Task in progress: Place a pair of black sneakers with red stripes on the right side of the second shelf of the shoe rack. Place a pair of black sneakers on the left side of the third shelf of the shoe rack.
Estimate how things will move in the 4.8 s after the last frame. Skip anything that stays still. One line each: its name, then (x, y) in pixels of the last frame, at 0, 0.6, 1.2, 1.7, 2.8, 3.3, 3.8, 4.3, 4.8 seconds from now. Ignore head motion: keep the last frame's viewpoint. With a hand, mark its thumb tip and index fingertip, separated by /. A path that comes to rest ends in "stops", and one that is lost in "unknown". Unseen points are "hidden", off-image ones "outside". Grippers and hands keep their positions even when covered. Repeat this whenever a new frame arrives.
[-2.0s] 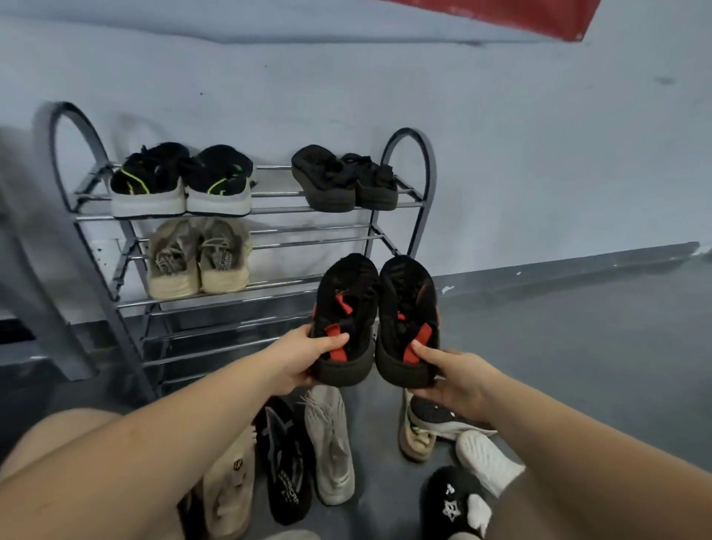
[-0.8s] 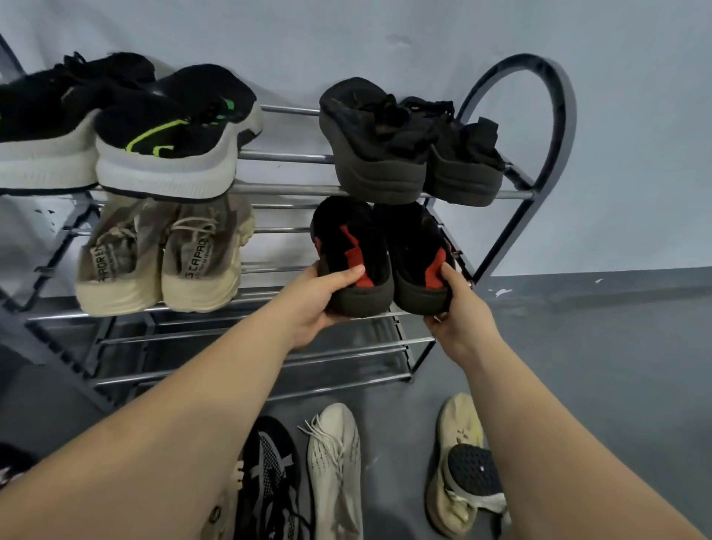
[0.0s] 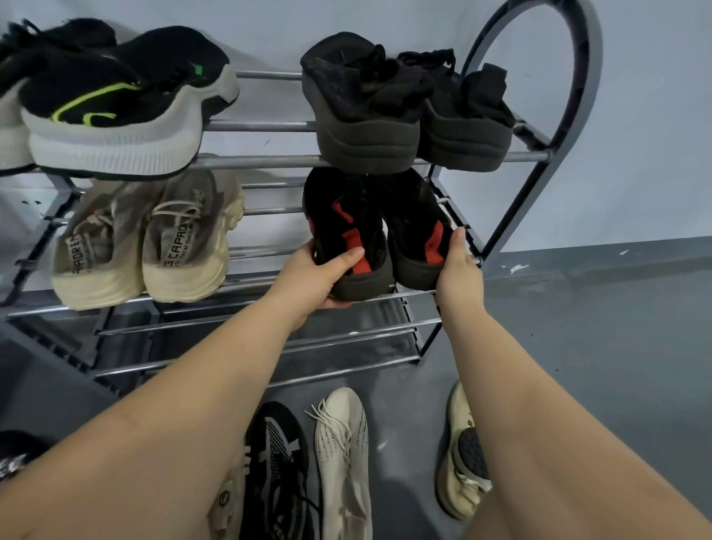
black sneaker with red stripe: (417, 229) (423, 212) stops
black sneaker with gray pattern: (277, 473) (277, 473) (277, 473) (277, 473) (277, 473) (287, 478) (285, 474) (250, 461) (222, 455)
left hand: (360, 248)/(347, 241) (351, 311)/(310, 246) (278, 497)/(277, 394) (214, 512)/(213, 423) (272, 533)/(258, 490) (284, 523)/(260, 506) (277, 489)/(261, 498) (221, 508)/(221, 497) (167, 499)/(168, 490)
right hand: (462, 226)/(432, 248) (416, 280)/(463, 266) (356, 502)/(366, 401) (335, 484)/(334, 398) (295, 518)/(313, 467) (290, 509)/(309, 490) (269, 494)/(302, 484) outside/(227, 511) (171, 535)/(220, 472)

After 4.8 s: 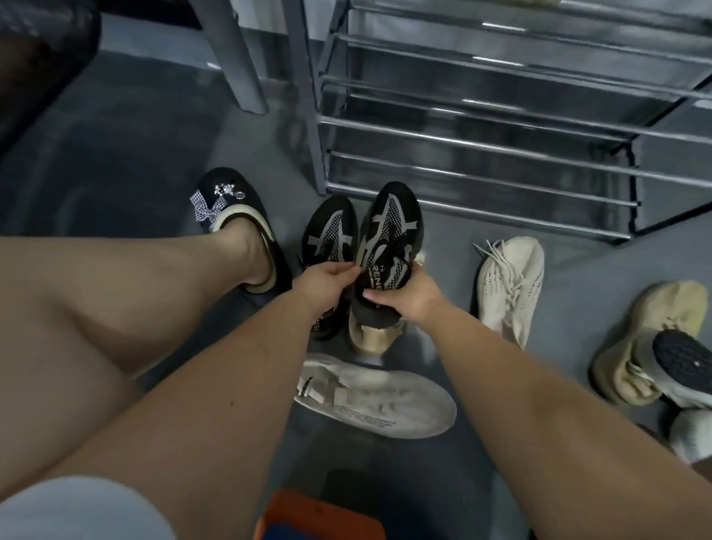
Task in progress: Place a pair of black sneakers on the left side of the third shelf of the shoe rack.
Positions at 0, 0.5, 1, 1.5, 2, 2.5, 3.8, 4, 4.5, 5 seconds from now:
black sneaker with gray pattern: (388, 254) (392, 257) (391, 255) (425, 269) (555, 297) (695, 281) (455, 107) (452, 109) (450, 110) (459, 89)
black sneaker with gray pattern: (328, 256) (328, 265) (335, 259) (358, 268) (482, 275) (584, 244) (388, 95) (385, 96) (385, 98) (388, 73)
left hand: (361, 265)/(352, 260) (336, 287)/(302, 286) (340, 291)/(309, 274) (350, 290)/(351, 289) (462, 297)/(468, 304) (557, 256)/(556, 269) (377, 68)/(366, 81) (373, 68)/(362, 77) (398, 103)/(361, 80) (454, 123)/(412, 53)
right hand: (362, 293)/(395, 264) (365, 305)/(408, 265) (370, 297)/(399, 264) (418, 305)/(424, 289) (539, 337)/(549, 306) (700, 338)/(695, 286) (450, 104)/(464, 93) (450, 103)/(466, 92) (450, 85)/(465, 99) (476, 137)/(525, 85)

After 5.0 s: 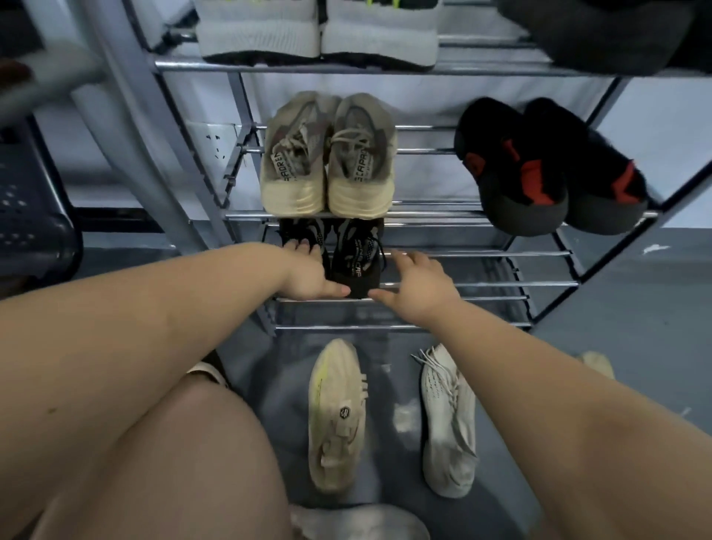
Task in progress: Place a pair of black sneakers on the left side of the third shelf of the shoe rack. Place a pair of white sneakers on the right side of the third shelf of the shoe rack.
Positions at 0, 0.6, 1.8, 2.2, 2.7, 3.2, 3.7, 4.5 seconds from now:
white sneaker with green stripes: (629, 443) (629, 443) (629, 443) (634, 444) (647, 457) (660, 393) (464, 383) (463, 410)
left hand: (348, 283)/(313, 240) (473, 342)/(457, 273) (641, 439)/(618, 383) (604, 434)/(578, 407) (615, 438)/(594, 413) (586, 374)/(594, 359) (426, 382)/(425, 365) (411, 396)/(395, 384)
right hand: (367, 288)/(394, 247) (495, 352)/(518, 280) (699, 447)/(704, 392) (633, 433)/(633, 401) (636, 462)/(643, 428) (644, 397)/(656, 358) (488, 376)/(526, 345) (463, 428)/(447, 420)

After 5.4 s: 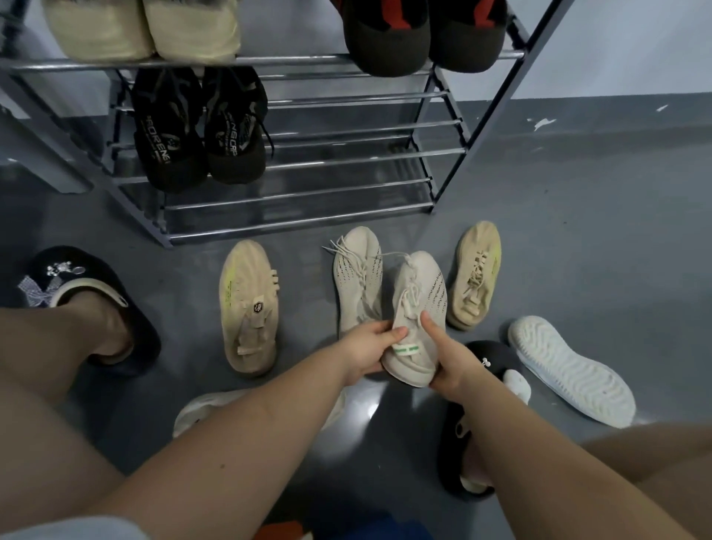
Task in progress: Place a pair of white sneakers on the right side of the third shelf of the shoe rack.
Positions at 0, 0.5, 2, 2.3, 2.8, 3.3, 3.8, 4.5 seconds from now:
white sneaker with green stripes: (416, 318) (405, 292) (421, 266) (438, 253) (431, 186) (418, 147) (418, 135) (420, 129)
white sneaker with green stripes: (358, 284) (358, 284) (363, 266) (374, 248) (361, 189) (359, 151) (365, 139) (367, 134)
left hand: (407, 330)/(411, 328) (391, 311)/(394, 310) (351, 301)/(354, 292) (358, 288)/(360, 275) (344, 222)/(351, 218) (348, 179)/(351, 177) (353, 146)/(352, 149) (384, 160)/(341, 131)
right hand: (416, 314)/(400, 328) (390, 310)/(410, 305) (436, 298)/(436, 293) (451, 290)/(448, 280) (448, 216)/(443, 211) (436, 163)/(436, 172) (436, 134)/(430, 147) (423, 160)/(441, 144)

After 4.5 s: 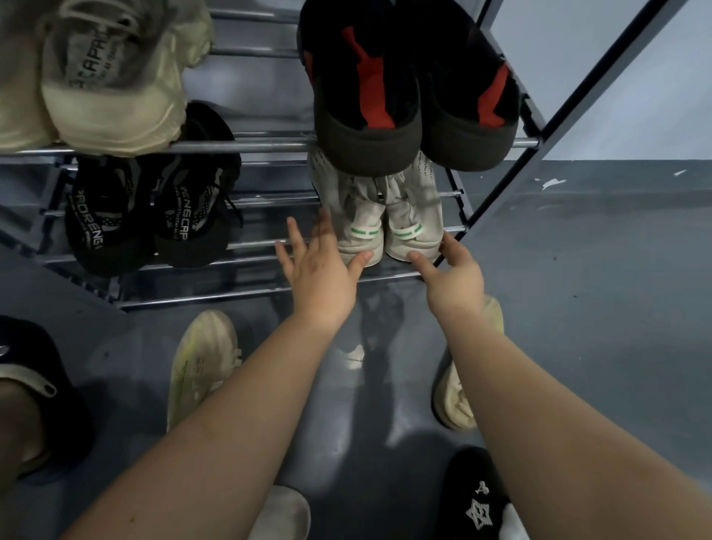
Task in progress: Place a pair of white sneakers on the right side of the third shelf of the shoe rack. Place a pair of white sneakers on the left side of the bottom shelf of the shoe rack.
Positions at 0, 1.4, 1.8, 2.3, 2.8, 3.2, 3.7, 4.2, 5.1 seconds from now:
white sneaker with black heel label: (542, 462) (542, 462) (542, 462) (542, 462) (554, 491) (559, 483) (532, 340) (319, 375) (350, 403)
left hand: (367, 245)/(320, 207) (373, 362)/(353, 289) (489, 398)/(483, 322) (558, 427)/(555, 371) (547, 446)/(527, 412) (563, 435)/(550, 408) (490, 345)/(479, 292) (226, 335)/(255, 337) (318, 403)/(316, 403)
right hand: (414, 248)/(436, 227) (437, 357)/(468, 297) (643, 395)/(659, 317) (629, 440)/(639, 384) (553, 450)/(557, 436) (572, 438)/(577, 443) (513, 349)/(534, 303) (247, 386)/(291, 335) (339, 405)/(329, 397)

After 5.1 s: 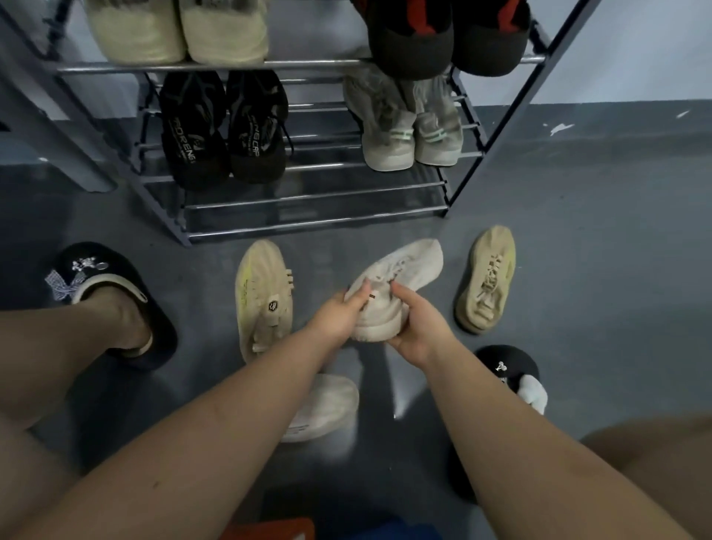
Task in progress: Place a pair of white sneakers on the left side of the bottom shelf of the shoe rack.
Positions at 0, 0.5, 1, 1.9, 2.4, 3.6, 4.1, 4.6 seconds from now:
white sneaker with black heel label: (393, 289) (408, 296) (406, 306) (390, 308) (390, 308) hidden (407, 307) (408, 303)
white sneaker with black heel label: (317, 407) (317, 407) (317, 407) (301, 409) (314, 387) (404, 302) (456, 319) (448, 319)
left hand: (370, 282)/(364, 292) (403, 323)/(398, 320) (368, 353)/(358, 334) (315, 384)/(304, 378) (324, 342)/(318, 357) (388, 299)/(395, 307) (406, 339)/(397, 341) (401, 337)/(395, 335)
right hand: (385, 287)/(374, 289) (413, 302)/(409, 300) (397, 317)/(408, 312) (335, 389)/(344, 398) (350, 325)/(353, 338) (392, 338)/(403, 331) (446, 344)/(459, 335) (435, 347)/(455, 329)

